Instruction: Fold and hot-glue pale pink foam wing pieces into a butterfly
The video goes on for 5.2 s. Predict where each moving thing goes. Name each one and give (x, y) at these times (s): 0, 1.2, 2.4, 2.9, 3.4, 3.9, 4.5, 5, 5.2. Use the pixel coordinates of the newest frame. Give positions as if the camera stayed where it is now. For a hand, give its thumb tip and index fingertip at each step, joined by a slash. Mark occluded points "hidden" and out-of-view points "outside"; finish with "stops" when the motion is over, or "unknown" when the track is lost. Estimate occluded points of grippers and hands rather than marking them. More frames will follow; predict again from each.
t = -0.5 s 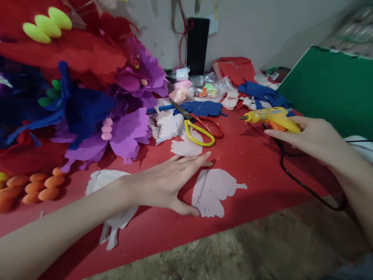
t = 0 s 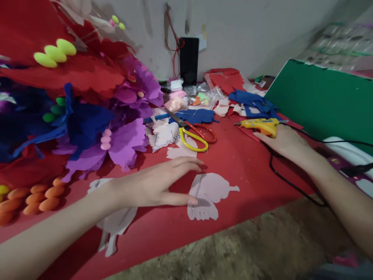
pale pink foam wing piece: (181, 152) (203, 159) (209, 196) stops
left hand: (196, 202)/(204, 175) (181, 144)/(184, 127) (186, 193)/(194, 202) (188, 195)/(195, 202) (187, 194)/(193, 204) (187, 194)/(193, 203) stops
right hand: (255, 134)/(267, 132) (204, 147)/(204, 151) (203, 175)/(208, 180) stops

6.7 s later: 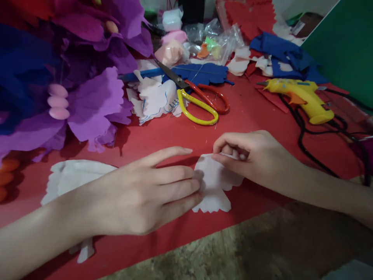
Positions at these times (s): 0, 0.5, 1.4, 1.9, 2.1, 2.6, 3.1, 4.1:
pale pink foam wing piece: (216, 180) (216, 179) (218, 175) (212, 179) (212, 179) (215, 181) (209, 177) (201, 188)
left hand: (189, 204)/(198, 203) (189, 199)/(202, 200) (202, 258)/(217, 187) (199, 264)/(218, 180) (200, 267)/(218, 185) (190, 169)/(202, 150) (168, 152)/(186, 161) (197, 173)/(186, 193)
right hand: (214, 156)/(219, 159) (216, 156)/(220, 159) (229, 143)/(226, 145) (223, 182)/(208, 169) (225, 169)/(214, 159) (219, 161)/(220, 151) (218, 161)/(217, 151) (200, 168)/(205, 171)

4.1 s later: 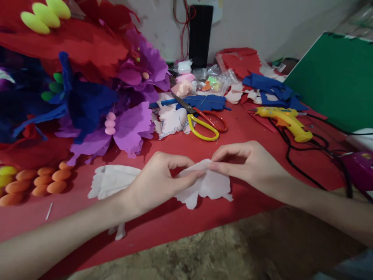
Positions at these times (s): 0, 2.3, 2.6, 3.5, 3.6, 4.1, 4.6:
pale pink foam wing piece: (207, 183) (244, 177) (239, 172) (213, 160) (214, 159) (205, 166) (202, 168)
left hand: (204, 172)/(196, 188) (268, 194)/(253, 177) (238, 172)/(221, 159) (207, 155)/(197, 167) (206, 150)/(199, 162) (203, 157)/(195, 168) (201, 160)/(190, 172)
right hand: (206, 168)/(209, 172) (246, 95)/(241, 93) (256, 85)/(255, 83) (233, 146)/(269, 145) (235, 136)/(268, 141) (267, 47)/(278, 101) (234, 118)/(246, 135)

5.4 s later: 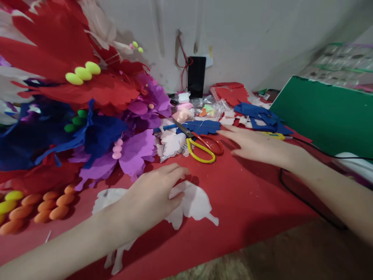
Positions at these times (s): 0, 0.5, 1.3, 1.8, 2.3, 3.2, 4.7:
pale pink foam wing piece: (192, 202) (199, 204) (200, 206) (192, 205) (198, 217) stops
thin metal wire: hidden (199, 124) (210, 117) (226, 133) (209, 189) (205, 195) (203, 200)
left hand: (177, 188)/(185, 183) (186, 205)/(196, 211) (186, 207)/(196, 214) (176, 197)/(187, 203) (180, 228)/(206, 209) (179, 223)/(192, 212) (179, 224)/(199, 212)
right hand: (230, 145)/(216, 133) (201, 126)/(202, 130) (214, 125)/(211, 117) (237, 132)/(230, 132) (225, 179)/(215, 182) (220, 184)/(212, 187) (209, 193)/(208, 195)

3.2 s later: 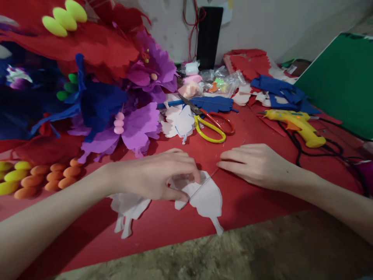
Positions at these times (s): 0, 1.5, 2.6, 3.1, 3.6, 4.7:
pale pink foam wing piece: (202, 195) (203, 196) (195, 184) stops
scissors with yellow and red handles: (206, 121) (206, 121) (206, 121) (206, 121) (205, 121) (263, 149)
thin metal wire: (213, 173) (210, 178) (210, 169) (200, 160) (202, 197) (196, 116)
left hand: (185, 199)/(198, 189) (185, 200)/(206, 190) (201, 170)/(203, 177) (191, 163)/(194, 170) (187, 193)/(192, 206) (187, 115)/(191, 120)
right hand: (230, 163)/(220, 166) (218, 172)/(216, 175) (215, 166)/(214, 173) (205, 160)/(205, 168) (204, 128)/(209, 119) (234, 154)/(227, 158)

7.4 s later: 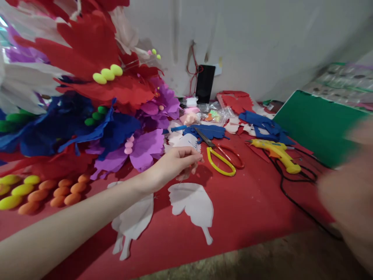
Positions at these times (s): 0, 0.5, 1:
thin metal wire: (201, 158) (202, 162) (204, 168)
left hand: (203, 158)/(197, 165) (203, 163)/(199, 171) (206, 168)/(201, 177)

